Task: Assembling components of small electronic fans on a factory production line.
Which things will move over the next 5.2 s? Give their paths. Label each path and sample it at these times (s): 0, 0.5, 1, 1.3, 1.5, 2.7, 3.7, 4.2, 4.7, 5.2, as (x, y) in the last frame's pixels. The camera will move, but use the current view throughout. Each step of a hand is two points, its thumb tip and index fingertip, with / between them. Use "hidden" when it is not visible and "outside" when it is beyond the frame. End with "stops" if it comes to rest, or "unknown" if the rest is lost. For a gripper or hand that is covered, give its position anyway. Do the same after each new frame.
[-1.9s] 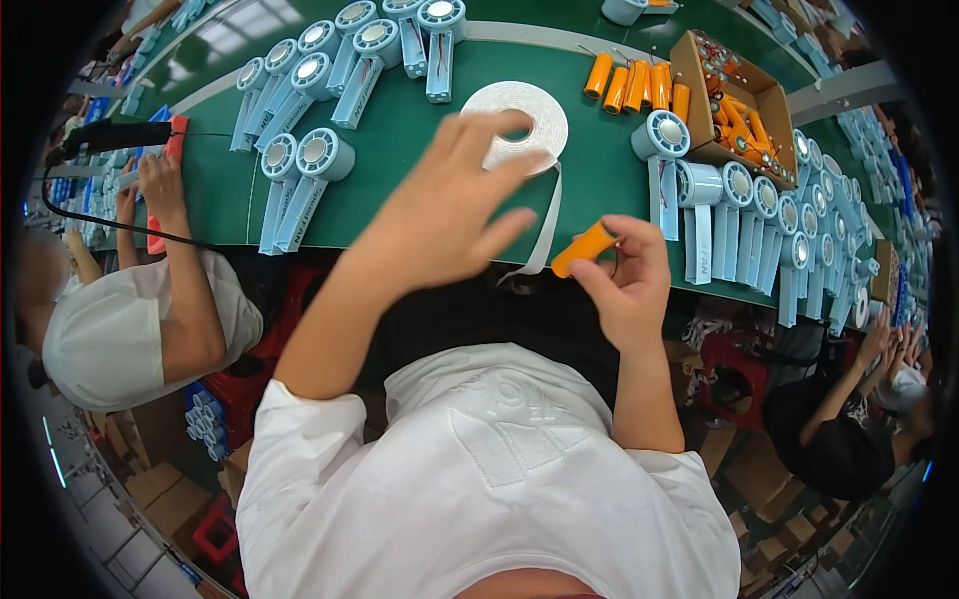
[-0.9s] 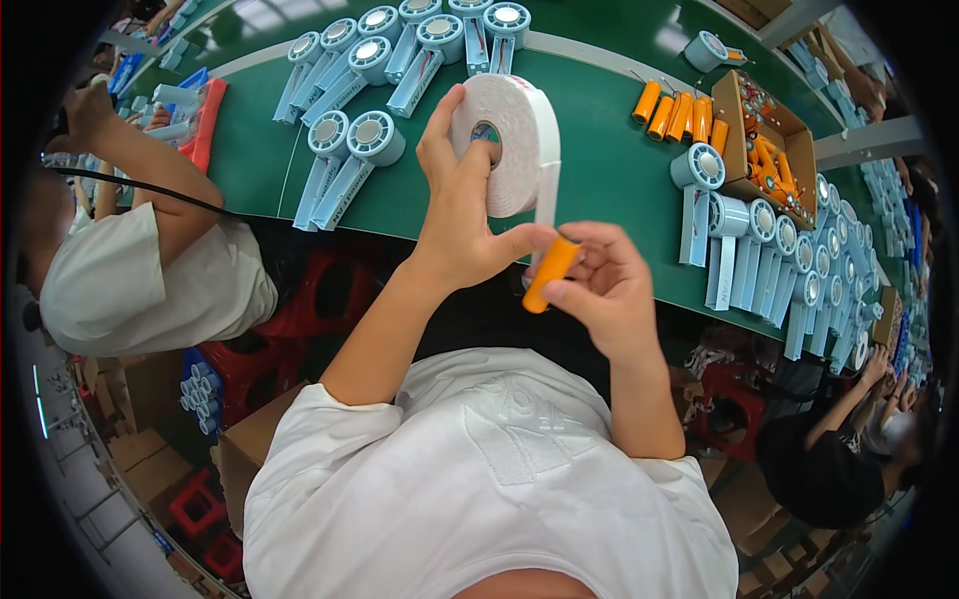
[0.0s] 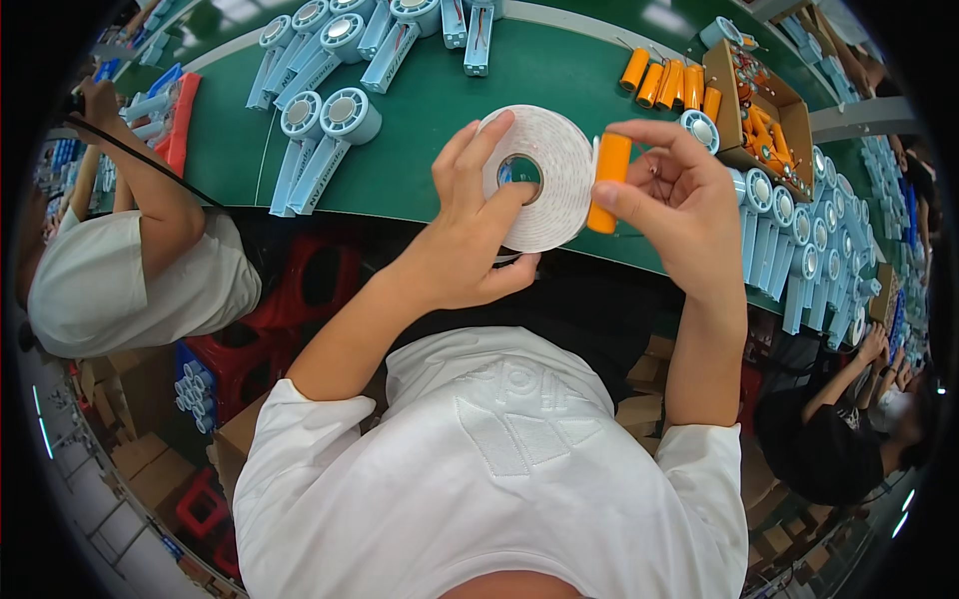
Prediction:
white tape roll: (532, 178) (539, 184) (435, 174) (438, 179) (438, 179) (438, 179) (438, 179) (438, 179) (438, 179) (445, 177)
orange battery: (608, 183) (623, 189) (611, 215) (646, 259) (650, 283) (685, 262) (649, 229) (630, 212) (613, 216) (653, 140)
light blue fan housing: (697, 135) (697, 135) (697, 135) (697, 135) (688, 166) (643, 202) (647, 195) (648, 192) (618, 204) outside
left hand: (527, 248)/(529, 200) (560, 250)/(543, 203) (463, 224)/(448, 170) (591, 169)/(605, 162) (655, 149)/(668, 151) (600, 192)/(601, 192) (590, 197)/(601, 198) (600, 196)/(616, 199) (575, 213)/(591, 206) (457, 222)/(446, 203)
right hand: (597, 199)/(610, 137) (584, 175)/(662, 162) (597, 230)/(640, 195) (616, 273)/(661, 240) (625, 301)/(667, 270) (667, 267)/(725, 268) (624, 230)/(629, 206) (633, 228)/(632, 214) (605, 230)/(622, 211) (647, 9)/(666, 18)

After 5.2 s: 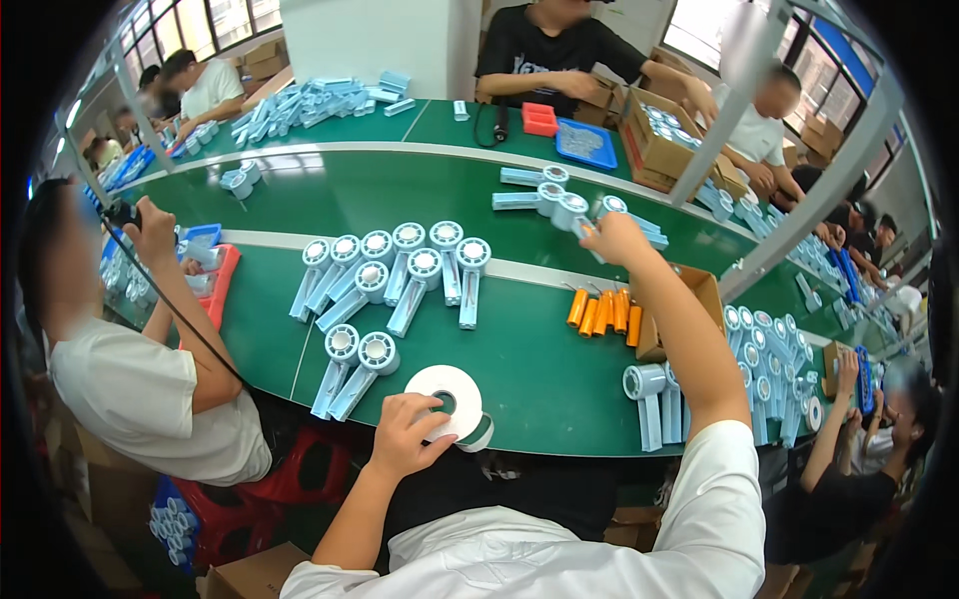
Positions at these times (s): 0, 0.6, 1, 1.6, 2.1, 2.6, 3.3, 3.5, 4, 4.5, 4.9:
white tape roll: (444, 403) (441, 407) (444, 406) (453, 401) (466, 400) (466, 400) (466, 400) (466, 400) (466, 413) (458, 371) (484, 397)
orange battery: (590, 360) (613, 293) (623, 258) (623, 258) (623, 258) (623, 258) hidden hidden hidden hidden hidden
orange battery: (578, 307) (578, 307) (578, 307) (577, 312) (537, 430) (510, 436) (510, 447) (523, 449) (543, 431) (509, 450) (566, 421)
light blue fan housing: (578, 223) (618, 245) (618, 245) (618, 245) (618, 245) (618, 245) (618, 245) (618, 245) (618, 245) hidden hidden
light blue fan housing: (535, 199) (543, 206) (533, 221) (527, 297) stops
light blue fan housing: (539, 177) (543, 181) (523, 210) (497, 284) stops
left hand: (452, 436)/(445, 422) (461, 441)/(448, 422) (463, 442)/(450, 423) (474, 441)/(464, 423) (510, 421)/(530, 409) (513, 445)/(518, 422) (508, 459)/(515, 431) (504, 461)/(512, 429) (464, 451)/(461, 426) (483, 414)/(455, 387) (485, 438)/(472, 407)
right hand: (585, 243)/(600, 245) (551, 212)/(550, 171) (565, 229)/(531, 200) (584, 322)/(565, 270) (530, 466)/(551, 386) (533, 425)/(520, 416) (508, 467)/(515, 442) (521, 462)/(532, 440) (540, 434)/(553, 394) (507, 462)/(512, 416) (559, 431)/(567, 387)

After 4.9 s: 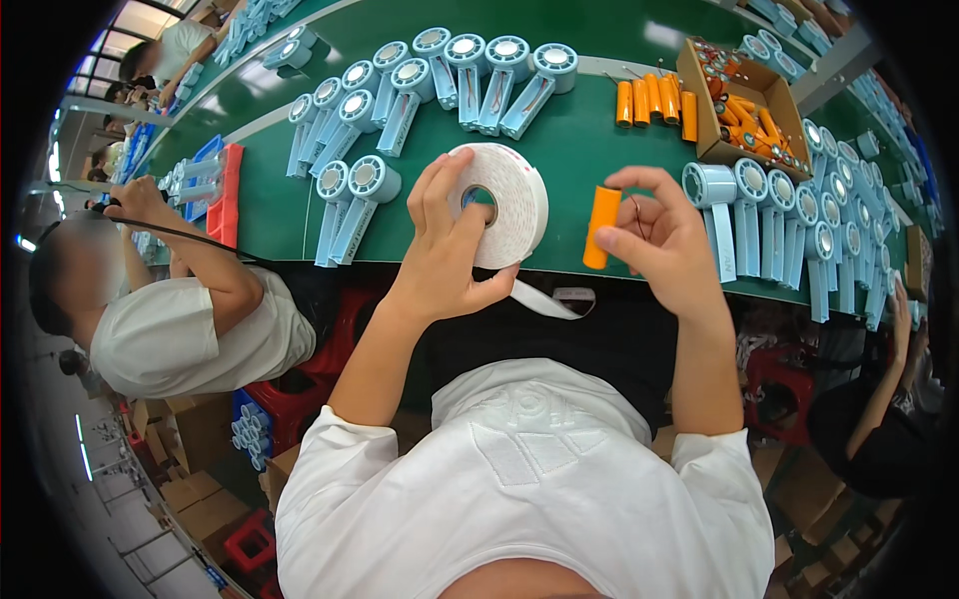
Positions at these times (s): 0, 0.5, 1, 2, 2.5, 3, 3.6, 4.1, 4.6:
white tape roll: (496, 205) (519, 209) (529, 213) (446, 206) stops
orange battery: (601, 228) (587, 202) (597, 189) (642, 203) (633, 206) (668, 264) (638, 238) stops
light blue fan housing: (542, 82) (542, 82) (542, 82) (542, 82) (556, 173) (593, 224) (589, 223) (591, 220) (600, 226)
left hand: (509, 260)/(487, 221) (529, 273)/(522, 229) (563, 256)/(540, 220) (544, 205)/(546, 191) (541, 172)/(540, 169) (567, 227)/(567, 228) (576, 227)/(563, 231) (577, 228)/(571, 231) (580, 229)/(594, 230)
right hand: (596, 244)/(604, 184) (587, 220)/(581, 166) (564, 195)/(627, 165) (634, 213)/(664, 175) (632, 224)/(673, 195) (643, 264)/(683, 275) (637, 253)/(632, 228) (627, 248)/(604, 224) (653, 239)/(650, 201)

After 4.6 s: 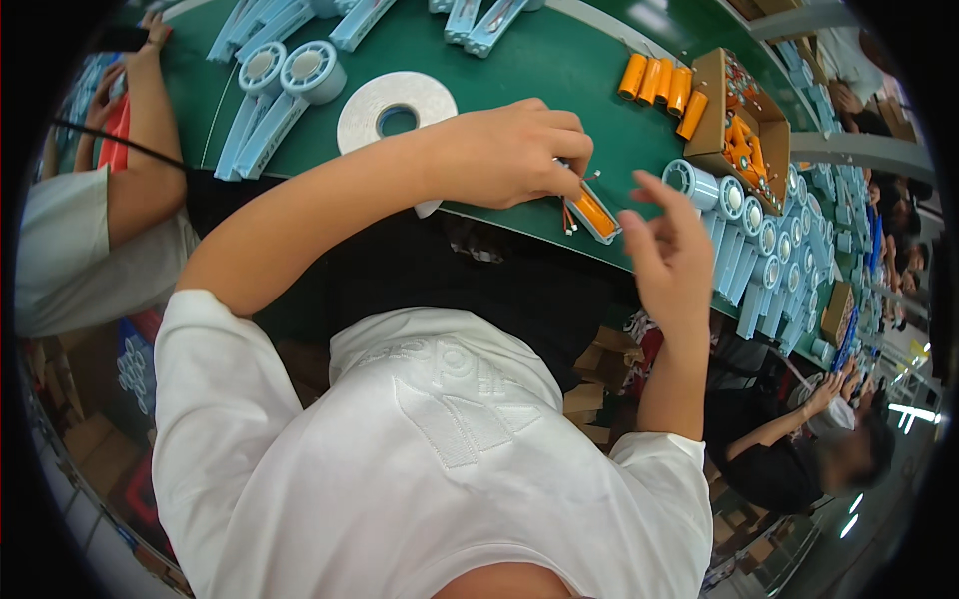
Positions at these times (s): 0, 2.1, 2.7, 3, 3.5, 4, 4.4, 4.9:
white tape roll: (397, 118) (397, 118) (397, 118) (397, 118) (412, 148) (432, 96) (452, 104) (492, 176)
orange battery: (632, 76) (591, 178) (530, 220) (524, 216) (544, 199) (551, 177) (547, 213) (585, 209)
light blue fan housing: (577, 192) outside stops
left hand: (545, 186)/(561, 192) (579, 186)/(599, 136) (520, 220)/(532, 182) (508, 231)/(532, 186) (380, 199)/(401, 156) (454, 165)/(429, 115) (466, 181)/(447, 116) (461, 232)/(479, 191)
right hand: (625, 221)/(634, 182) (619, 190)/(616, 164) (583, 229)/(587, 186) (513, 244)/(529, 205) (523, 217)/(554, 160) (528, 201)/(564, 127) (521, 232)/(550, 170) (564, 224)/(575, 162)

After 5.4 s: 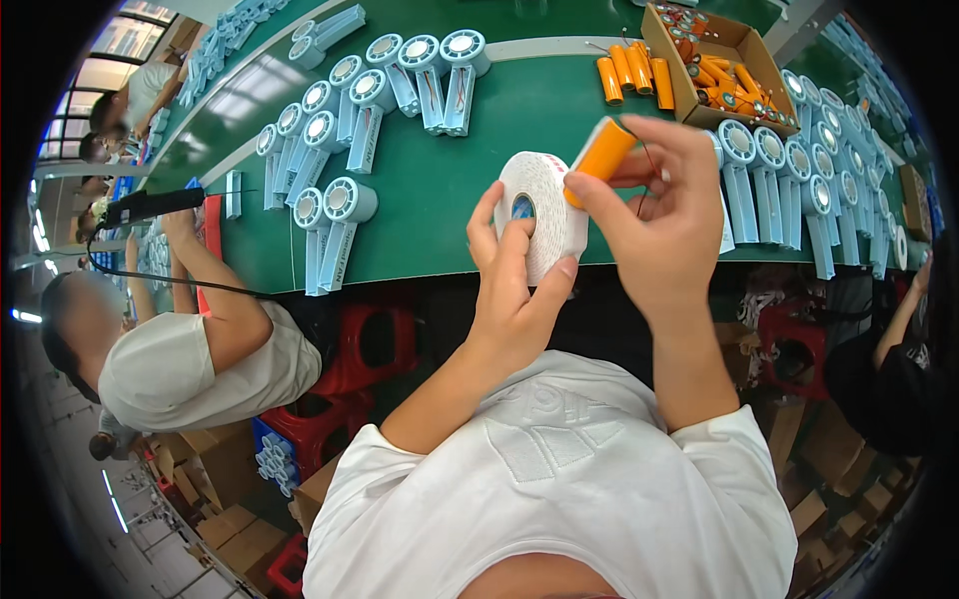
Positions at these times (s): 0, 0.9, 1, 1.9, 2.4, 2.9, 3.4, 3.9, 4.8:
white tape roll: (539, 216) (447, 194) stops
orange battery: (598, 162) (622, 180) (628, 181) (700, 212) (653, 244) (596, 231) (610, 237) (611, 224) (631, 222)
light blue fan housing: (462, 72) (462, 72) (462, 72) (582, 208) (604, 225) (588, 216) (605, 224) (599, 214) (608, 212)
left hand: (571, 269)/(543, 225) (479, 167)/(450, 136) (481, 148)/(460, 126) (556, 208)/(561, 207) (581, 224)/(584, 222) (579, 225)/(583, 224) (589, 226)/(598, 222) (588, 229)/(601, 225) (576, 224)/(593, 217)
right hand: (569, 194)/(610, 137) (610, 196)/(642, 156) (615, 194)/(645, 154) (667, 225)/(718, 200) (648, 254)/(675, 241) (628, 239)/(606, 215) (657, 236)/(649, 204) (637, 240)/(632, 230) (618, 269)/(613, 221)

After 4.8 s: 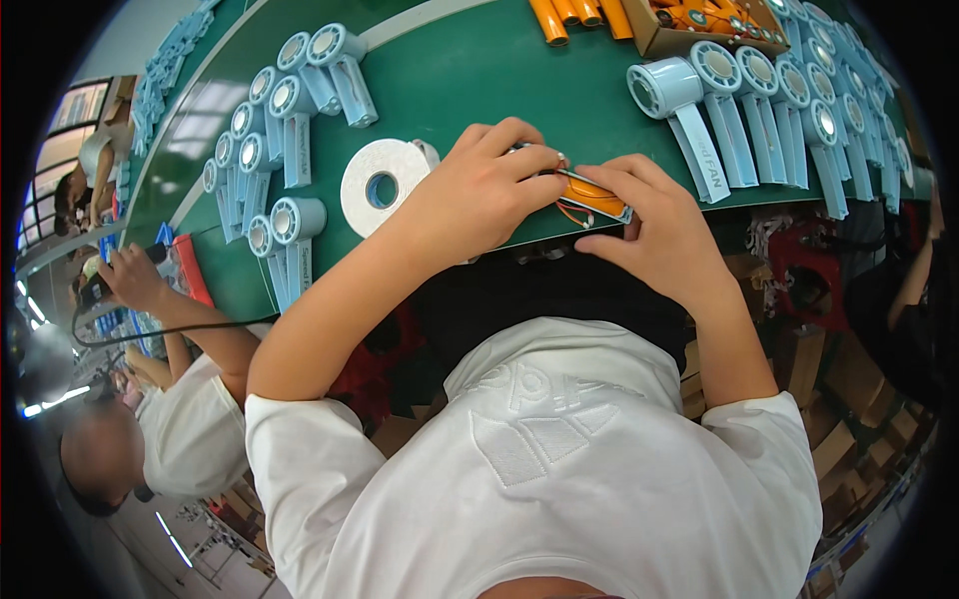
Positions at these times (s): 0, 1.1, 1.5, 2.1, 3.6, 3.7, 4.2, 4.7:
white tape roll: (387, 187) (387, 187) (387, 187) (387, 187) (416, 209) (407, 208) (384, 180) (450, 226)
orange battery: (593, 196) outside stops
orange battery: (548, 19) (560, 21) (543, 79) (500, 228) (511, 187) (494, 203) (483, 282) (492, 233)
light blue fan housing: (566, 184) outside stops
left hand: (543, 194)/(560, 183) (536, 21)/(528, 1) (530, 66)/(528, 51) (527, 235)/(516, 188) (457, 252)/(423, 223) (454, 248)/(417, 221) (443, 223)/(403, 204) (469, 279)/(449, 248)
right hand: (599, 235)/(585, 183) (594, 217)/(589, 187) (588, 227)/(584, 206) (521, 195)/(514, 150) (535, 181)/(533, 118) (525, 194)/(516, 129) (508, 282)/(496, 219) (520, 228)/(494, 173)

